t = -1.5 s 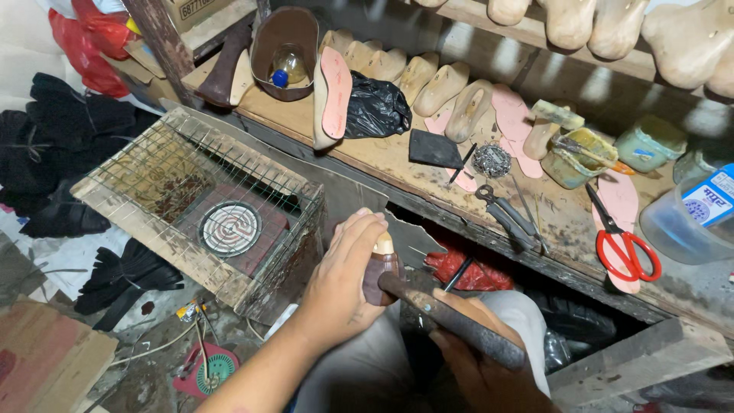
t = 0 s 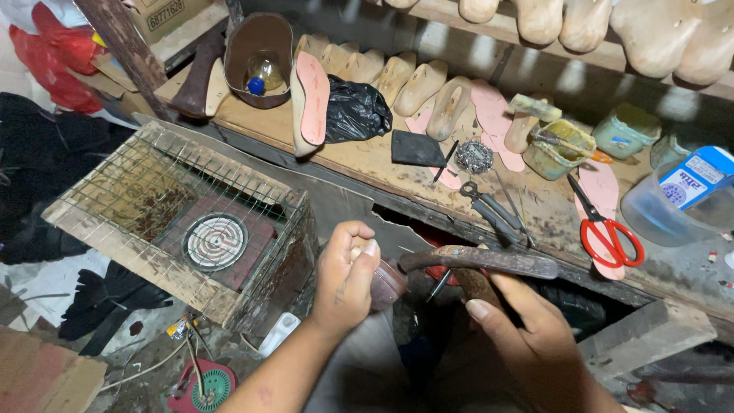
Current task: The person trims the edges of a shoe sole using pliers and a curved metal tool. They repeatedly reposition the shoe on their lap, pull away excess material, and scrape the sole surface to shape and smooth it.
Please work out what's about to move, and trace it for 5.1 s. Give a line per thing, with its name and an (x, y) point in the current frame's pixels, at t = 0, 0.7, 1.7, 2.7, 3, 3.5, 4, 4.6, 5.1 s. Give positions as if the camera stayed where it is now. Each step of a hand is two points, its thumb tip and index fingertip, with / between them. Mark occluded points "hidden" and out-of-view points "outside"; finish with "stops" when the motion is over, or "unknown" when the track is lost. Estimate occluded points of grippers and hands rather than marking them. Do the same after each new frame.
brown leather shoe on wooden last: (383, 281) (388, 287) (360, 262) (415, 291) (410, 295) (431, 296) (418, 295) (418, 285) (362, 340)
cobbler's hammer with curved head: (477, 289) (451, 314) (466, 245) (443, 300) (465, 314) (431, 314) (457, 297) (522, 321) (441, 313)
left hand: (369, 246)/(370, 235) (368, 245)/(371, 233) (349, 196)/(360, 207) (390, 314)/(384, 265) (395, 323)/(389, 272) (396, 324)/(389, 274) (393, 320)/(386, 270) (388, 290)/(383, 259) (360, 271)/(359, 284)
right hand: (482, 311)/(477, 274) (446, 322)/(446, 293) (452, 271)/(464, 224) (442, 326)/(444, 286) (450, 333)/(447, 294) (434, 328)/(439, 299) (464, 331)/(467, 289) (496, 338)/(495, 316) (441, 335)/(439, 299)

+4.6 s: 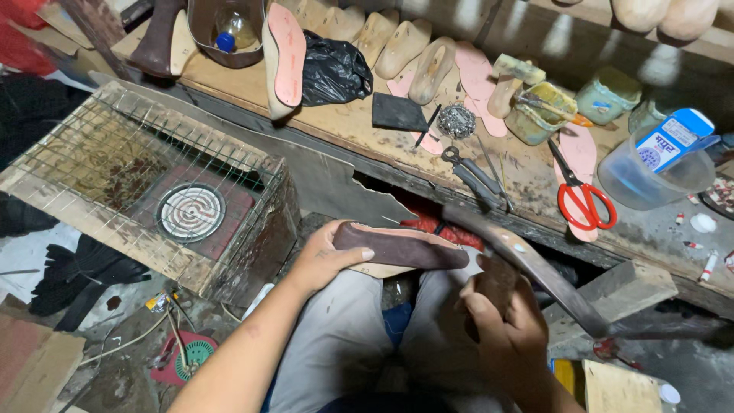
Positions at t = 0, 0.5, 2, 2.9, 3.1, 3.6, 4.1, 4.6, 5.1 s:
brown leather shoe on wooden last: (399, 250) (345, 305) (355, 250) (340, 260) (339, 258) (338, 255) (333, 249) (310, 231) (338, 265)
cobbler's hammer with curved head: (499, 281) (421, 276) (410, 218) (420, 258) (457, 238) (455, 242) (424, 259) (386, 281) (427, 249)
left hand: (369, 256)/(365, 226) (342, 237)/(341, 251) (336, 205)/(355, 192) (357, 287)/(330, 204) (359, 287)/(332, 203) (358, 290)/(329, 208) (354, 281)/(322, 202) (327, 234)/(289, 200) (313, 245)/(309, 201)
right hand: (473, 298)/(474, 278) (421, 297)/(420, 263) (388, 250)/(392, 226) (417, 281)/(412, 266) (424, 274)/(420, 261) (431, 272)/(425, 260) (408, 287)/(403, 283) (385, 304)/(383, 284) (413, 261)/(411, 233)

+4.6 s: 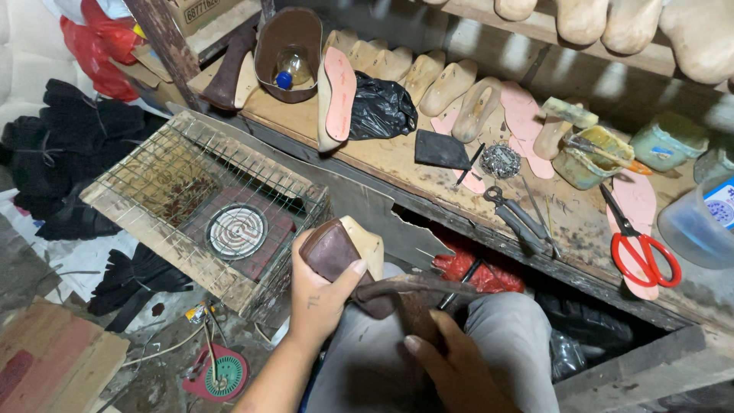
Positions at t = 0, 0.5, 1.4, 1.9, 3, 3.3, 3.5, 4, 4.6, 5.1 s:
brown leather shoe on wooden last: (346, 262) (371, 299) (374, 339) (351, 353) (365, 335) (383, 307) (381, 317) (376, 293) (376, 303) (377, 293)
cobbler's hammer with curved head: (417, 319) (463, 291) (462, 279) (413, 324) (472, 266) (442, 280) (436, 285) (473, 308) (490, 325) (481, 298)
left hand: (362, 266)/(328, 229) (349, 277)/(348, 232) (353, 272)/(395, 265) (341, 284)/(359, 282) (342, 275)/(381, 263) (393, 330)/(400, 277) (397, 335)/(400, 299) (376, 251)/(392, 266) (378, 264)/(396, 280) (363, 229)/(393, 261)
right hand: (415, 344)/(414, 322) (449, 303)/(447, 273) (453, 303)/(448, 272) (372, 389)/(388, 349) (443, 300)/(450, 268) (408, 319)/(418, 297) (406, 325)/(416, 304) (460, 319)/(460, 294) (461, 334)/(463, 302) (460, 319)/(466, 302)

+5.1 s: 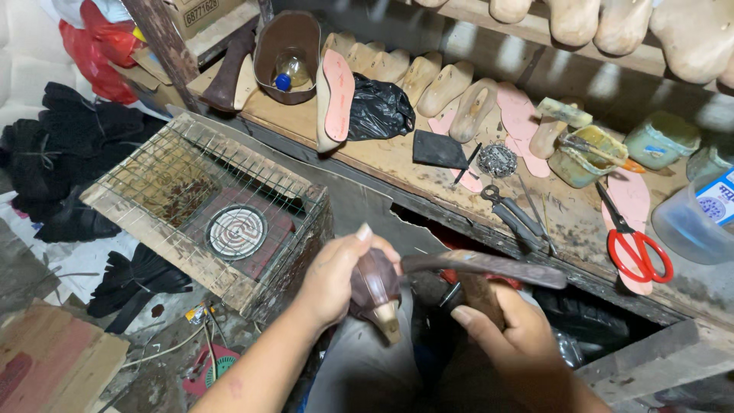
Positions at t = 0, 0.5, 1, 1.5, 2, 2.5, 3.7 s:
brown leather shoe on wooden last: (376, 291) (357, 301) (362, 291) (360, 248) (362, 249) (361, 251) (378, 277)
cobbler's hammer with curved head: (479, 296) (453, 307) (454, 311) (464, 292) (413, 325) (365, 366) hidden
left hand: (363, 228)/(392, 260) (334, 209)/(365, 240) (321, 248)/(375, 262) (320, 209)/(365, 215) (322, 212)/(364, 214) (322, 213)/(364, 217) (346, 268)/(397, 271)
right hand: (459, 317)/(465, 300) (426, 329)/(433, 322) (450, 314)/(436, 320) (466, 297)/(443, 300) (411, 334)/(410, 348) (375, 383)/(383, 388) (420, 252)/(407, 259)

